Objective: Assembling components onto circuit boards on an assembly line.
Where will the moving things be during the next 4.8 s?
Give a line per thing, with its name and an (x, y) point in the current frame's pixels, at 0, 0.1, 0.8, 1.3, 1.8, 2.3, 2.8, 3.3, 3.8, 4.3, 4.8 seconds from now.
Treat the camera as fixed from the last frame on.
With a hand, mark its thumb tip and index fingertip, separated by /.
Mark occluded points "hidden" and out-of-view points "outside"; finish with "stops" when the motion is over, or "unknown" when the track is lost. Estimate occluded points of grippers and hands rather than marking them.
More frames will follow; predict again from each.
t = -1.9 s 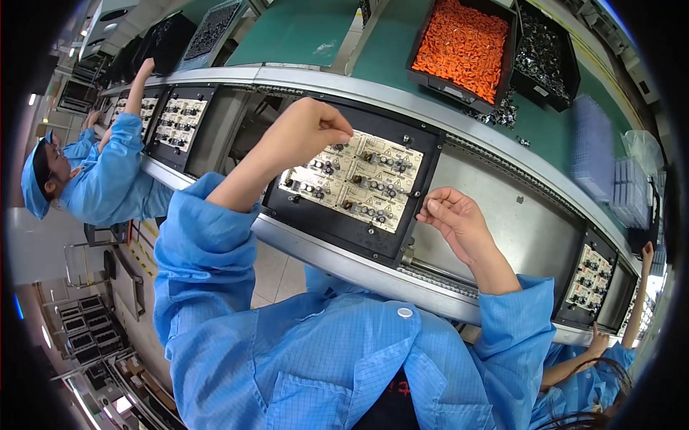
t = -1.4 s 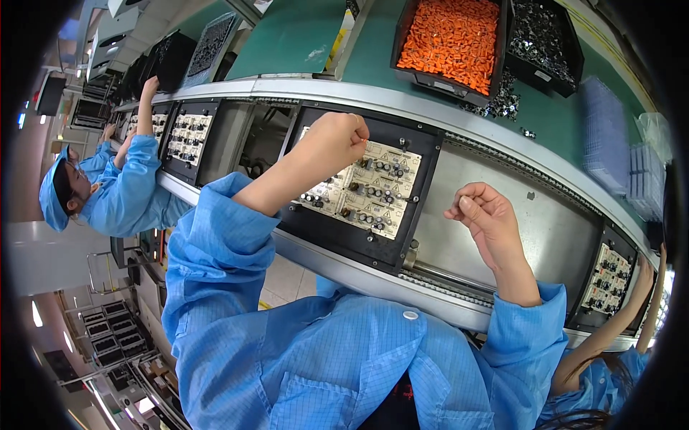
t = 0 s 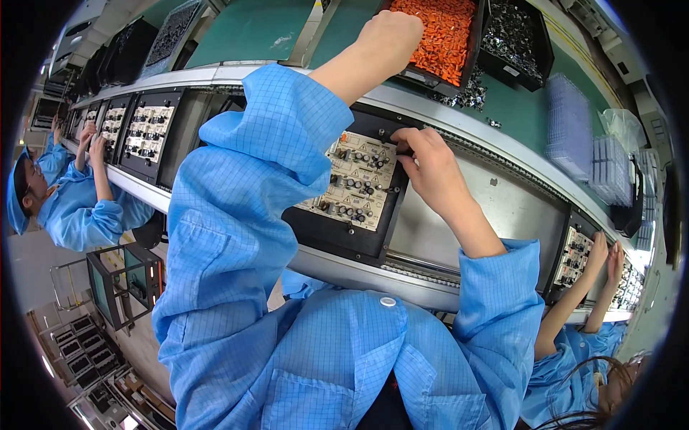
small orange component: hidden hidden (356, 96) (325, 153) (333, 164) stops
small orange component: hidden hidden hidden hidden hidden hidden hidden hidden hidden (333, 149) (327, 192)
small black component: (394, 148) (396, 147) (381, 142) hidden hidden hidden hidden hidden hidden hidden hidden
small black component: hidden hidden hidden hidden (470, 98) (473, 122) (393, 178) (385, 165) hidden hidden hidden
left hand: (398, 39)/(402, 36) (400, 36)/(404, 35) (349, 95)/(347, 92) (319, 158)/(317, 152) (330, 167)/(329, 158) (333, 168)/(333, 162) (382, 62)/(375, 54) (384, 32)/(386, 33) (385, 17)/(383, 12) (326, 154)/(323, 151) (325, 195)/(324, 188)
right hand: (406, 157)/(399, 138) (406, 155)/(398, 135) (404, 158)/(388, 140) (453, 116)/(452, 98) (474, 105)/(474, 93) (479, 126)/(478, 114) (407, 182)/(398, 169) (399, 178)/(391, 158) (461, 111)/(460, 98) (459, 94)/(459, 81) (467, 95)/(465, 85)

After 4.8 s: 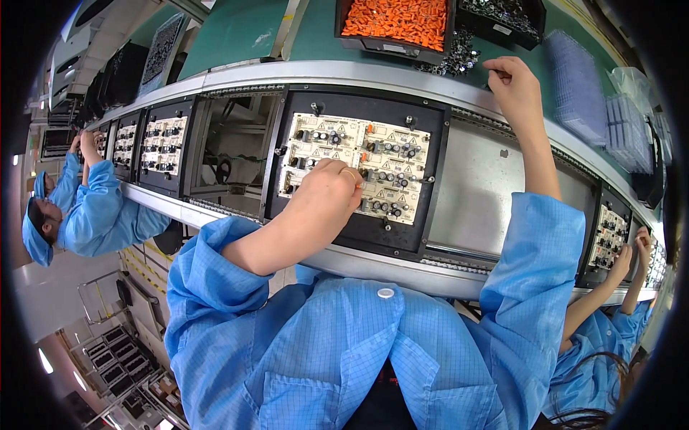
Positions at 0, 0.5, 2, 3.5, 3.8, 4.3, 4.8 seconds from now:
small orange component: (360, 187) (359, 186) (443, 204) stops
small black component: (488, 68) (444, 160) hidden hidden hidden hidden hidden
small black component: hidden hidden (457, 55) (454, 129) (425, 128) (397, 121) (396, 125)
left hand: (358, 191)/(356, 183) (358, 187)/(355, 181) (292, 131)/(295, 125) (355, 57)/(356, 45) (390, 28)/(391, 24) (387, 20)/(388, 12) outside
right hand: (493, 73)/(489, 62) (461, 164)/(454, 151) (468, 63)/(460, 51) (460, 132)/(460, 124) (437, 137)/(435, 130) (407, 123)/(400, 118) (406, 127)/(398, 122)

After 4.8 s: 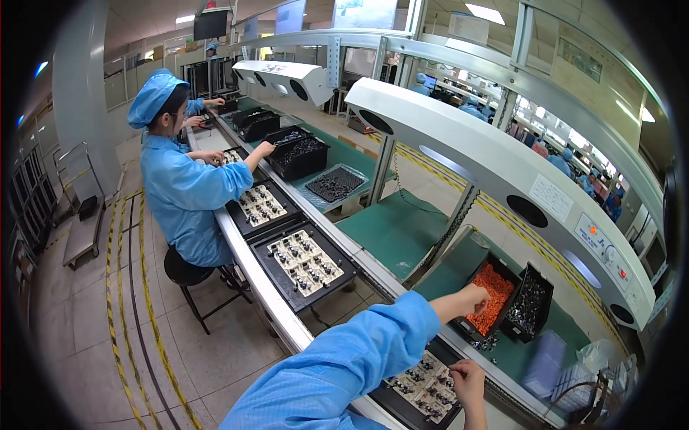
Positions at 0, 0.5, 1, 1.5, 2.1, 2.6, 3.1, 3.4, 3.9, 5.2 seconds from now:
small orange component: hidden (446, 311) (421, 308) (431, 321) (445, 337) (446, 345) (447, 376) (445, 381) (444, 382) (452, 383)
small black component: (450, 369) (453, 366) (447, 367) (464, 368) (466, 381) hidden hidden hidden hidden hidden
small black component: hidden hidden hidden hidden hidden hidden (508, 354) (515, 366) (500, 388) (459, 395)
left hand: (488, 297)/(486, 299) (439, 309)/(442, 312) (415, 306)/(420, 309) (417, 318)/(420, 319) (431, 331)/(433, 334) (429, 340)/(430, 342) (431, 378)/(430, 377) (429, 382)/(430, 377) (426, 382)/(427, 380) (431, 366)/(434, 364)
right hand: (454, 372)/(452, 368) (456, 368)/(454, 364) (449, 371)/(447, 367) (466, 377)/(466, 369) (468, 389)/(469, 378) (491, 372)/(495, 364) (508, 360)/(510, 353) (517, 370)/(516, 364) (502, 392)/(502, 386) (460, 401)/(464, 393)

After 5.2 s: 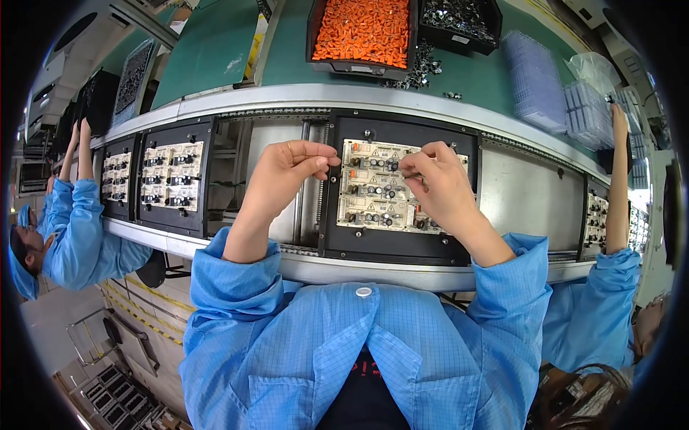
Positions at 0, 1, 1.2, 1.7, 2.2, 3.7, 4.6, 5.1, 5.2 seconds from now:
black carrier with circuit board panel: (401, 188) (401, 188) (401, 188) (401, 188) (401, 188) (401, 188) (433, 213) (459, 194) (543, 218)
black carrier with circuit board panel: (171, 176) (171, 176) (171, 176) (171, 176) (171, 176) (171, 176) (189, 183) stops
small orange component: (335, 160) (345, 197) (349, 206) (351, 198) hidden (372, 202) hidden hidden hidden
small black component: hidden (427, 60) (427, 64) (446, 68) (452, 139) (422, 203) hidden hidden hidden
left hand: (324, 159)/(331, 151) (338, 207)/(337, 196) (345, 211)/(346, 201) (346, 212)/(348, 207) (351, 218)/(358, 201) (413, 70)/(408, 71) (251, 251)/(250, 240) (230, 245)/(236, 247) (231, 245)/(236, 248)
right hand: (414, 178)/(408, 167) (437, 68)/(428, 58) (436, 72)/(430, 61) (452, 73)/(448, 66) (457, 139)/(455, 133) (432, 210)/(427, 196) (386, 244)/(374, 235) (394, 216)/(401, 209) (383, 157)/(386, 154)

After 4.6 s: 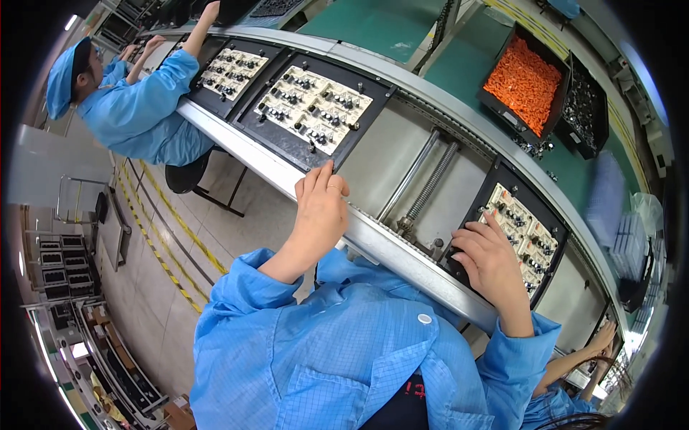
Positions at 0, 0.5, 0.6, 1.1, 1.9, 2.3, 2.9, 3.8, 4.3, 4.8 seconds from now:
black carrier with circuit board panel: (514, 244) (527, 257) (576, 302) stops
black carrier with circuit board panel: (313, 109) (311, 107) (311, 106) (413, 164) stops
small orange component: hidden hidden hidden hidden hidden hidden hidden (437, 122) (426, 133) (428, 136)
handful of orange components: hidden hidden hidden hidden hidden (512, 57) (507, 69) (412, 117) hidden hidden
small black component: hidden hidden hidden hidden (533, 134) (485, 167) (463, 150) hidden hidden hidden
small black component: hidden hidden hidden hidden hidden hidden hidden (533, 140) (511, 189) (509, 193)
left hand: (336, 199)/(343, 189) (318, 183)/(321, 188) (319, 184)/(323, 189) (472, 73)/(475, 62) (499, 61)/(500, 57) (516, 53)/(523, 58) (512, 52)/(522, 66) (435, 117)/(431, 123) (421, 134)/(419, 132) (424, 139)/(420, 133)
right hand: (459, 255)/(456, 241) (470, 238)/(477, 236) (487, 187)/(488, 186) (529, 124)/(526, 112) (538, 138)/(541, 134) (493, 175)/(490, 167) (473, 168)/(469, 145) (534, 146)/(535, 135) (512, 195)/(513, 187) (511, 200)/(511, 191)

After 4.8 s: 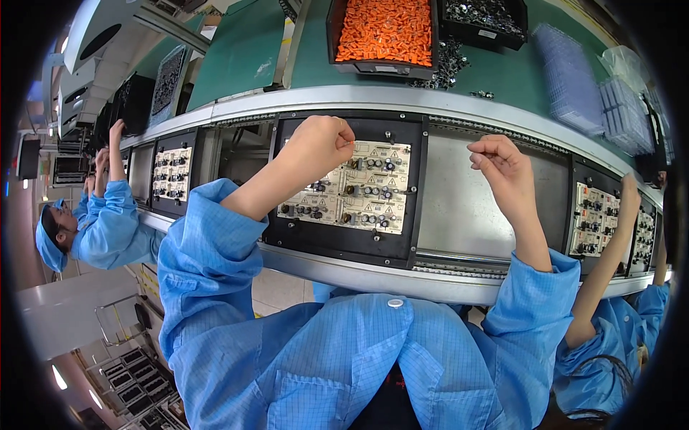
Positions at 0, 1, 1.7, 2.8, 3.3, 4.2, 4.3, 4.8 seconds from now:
handful of orange components: hidden (285, 134) (280, 140) (307, 132) (307, 131) hidden hidden hidden
small black component: (470, 152) (424, 171) (407, 167) hidden hidden hidden hidden hidden
left hand: (352, 148)/(346, 142) (282, 117)/(295, 108) (273, 122)/(288, 119) (312, 115)/(321, 108) (312, 116)/(319, 111) (282, 119)/(289, 113) (283, 121)/(292, 112) (323, 178)/(330, 168)
right hand: (476, 158)/(471, 148) (437, 174)/(428, 166) (415, 174)/(409, 160) (479, 71)/(476, 64) (486, 71)/(485, 67) unknown

